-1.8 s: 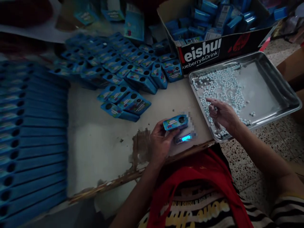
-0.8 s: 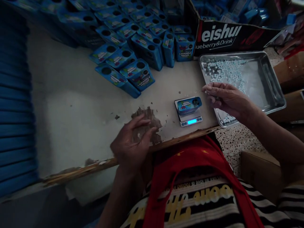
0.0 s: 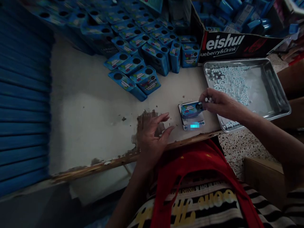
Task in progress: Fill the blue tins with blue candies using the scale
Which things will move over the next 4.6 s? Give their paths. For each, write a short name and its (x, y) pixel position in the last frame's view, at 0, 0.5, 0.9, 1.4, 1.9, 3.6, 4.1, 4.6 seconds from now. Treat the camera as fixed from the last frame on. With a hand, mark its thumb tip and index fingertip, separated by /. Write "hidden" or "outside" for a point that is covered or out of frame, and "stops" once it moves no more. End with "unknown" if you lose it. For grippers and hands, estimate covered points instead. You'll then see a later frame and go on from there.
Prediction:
blue candy tin: (146, 80) (146, 80) (146, 80) (146, 80) (146, 80) (190, 107) stops
left hand: (172, 125)/(168, 115) (167, 125)/(161, 113) (170, 122)/(165, 110) (181, 119)/(176, 103) (193, 112)/(195, 101) unknown
right hand: (202, 107)/(198, 104) (200, 107)/(199, 108) (235, 99)/(239, 94) (203, 103)/(202, 105) (202, 80)/(199, 82) (205, 104)/(202, 106) (228, 110)/(229, 103) unknown

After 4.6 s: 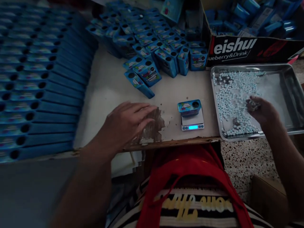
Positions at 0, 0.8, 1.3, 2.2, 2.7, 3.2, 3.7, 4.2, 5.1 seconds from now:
handful of pale blue candies: hidden (221, 99) (201, 103) (241, 112) (230, 114) (219, 100) (202, 97) (201, 103) (239, 96)
left hand: (154, 118)/(158, 108) (183, 118)/(176, 104) (162, 120)/(158, 105) (181, 106)/(182, 102) (186, 101)/(188, 93) (140, 116)/(134, 106) (158, 123)/(156, 111) (162, 124)/(162, 111) (170, 118)/(170, 106)

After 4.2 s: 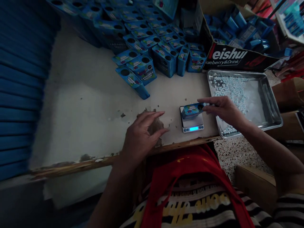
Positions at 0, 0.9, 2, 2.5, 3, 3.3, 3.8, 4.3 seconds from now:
blue candy tin: (193, 111) (193, 111) outside (18, 167) outside (64, 156) stops
blue candy tin: (132, 82) (132, 82) (132, 82) (132, 82) (132, 82) (132, 82) (183, 108) (197, 111)
handful of pale blue candies: (207, 105) (232, 99) hidden hidden hidden hidden hidden hidden
left hand: (165, 126)/(165, 113) (176, 120)/(177, 108) (8, 171)/(28, 151) outside/(33, 140) outside/(7, 147) (128, 104)/(97, 80) (177, 112)/(170, 104) unknown
right hand: (201, 108)/(195, 102) (228, 92)/(232, 91) (215, 99)/(216, 96) (219, 99)/(220, 97) (218, 99)/(219, 97) (220, 96)/(219, 94) (220, 93)/(219, 94) (231, 102)/(233, 103)

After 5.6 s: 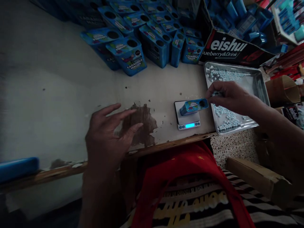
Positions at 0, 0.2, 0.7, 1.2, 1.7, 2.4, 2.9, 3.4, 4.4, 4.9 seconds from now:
blue candy tin: (194, 106) (194, 106) (194, 106) (194, 106) (194, 106) (196, 105) (196, 104) outside hidden hidden
blue candy tin: (128, 56) (128, 56) (128, 56) (128, 56) (128, 56) (128, 56) (128, 56) (130, 52) (190, 110) (189, 108)
left hand: (140, 121)/(134, 109) (141, 121)/(137, 109) (142, 122)/(137, 109) (143, 122)/(142, 110) (155, 119)/(154, 108) (191, 114)/(194, 92) (196, 109)/(198, 98) outside unknown
right hand: (207, 102)/(206, 101) (207, 103)/(205, 103) (206, 103)/(200, 104) (199, 105)/(194, 99) (219, 86)/(214, 89) (220, 98)/(216, 99) (208, 95)/(202, 92) (143, 52)/(142, 46) (201, 110)/(199, 105) (209, 118)/(206, 101)

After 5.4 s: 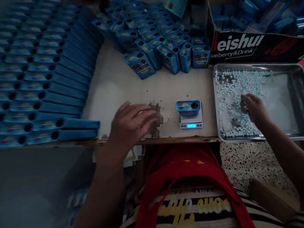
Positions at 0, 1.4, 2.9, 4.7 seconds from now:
blue candy tin: (188, 108) (188, 108) (188, 104) (55, 111)
left hand: (155, 117)/(155, 113) (165, 116)/(166, 108) (187, 108)/(188, 95) (104, 69)/(93, 63)
right hand: (240, 96)/(243, 102) (190, 111)/(185, 103) (216, 93)/(213, 99) (245, 81)/(243, 95)

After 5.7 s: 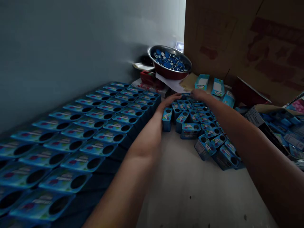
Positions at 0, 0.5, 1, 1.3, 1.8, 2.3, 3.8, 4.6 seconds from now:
bunch of blue candy tins: (202, 127) (205, 131) (215, 157) (214, 152) (208, 146) (219, 155) stops
left hand: (183, 93)/(182, 93) (187, 103)/(185, 100) (192, 127)/(186, 127) (207, 108)/(202, 104) (219, 113)/(210, 109) unknown
right hand: (190, 96)/(191, 97) (192, 104)/(195, 106) (199, 124)/(197, 124) (237, 125)/(234, 126) (242, 161)/(241, 158) outside outside outside

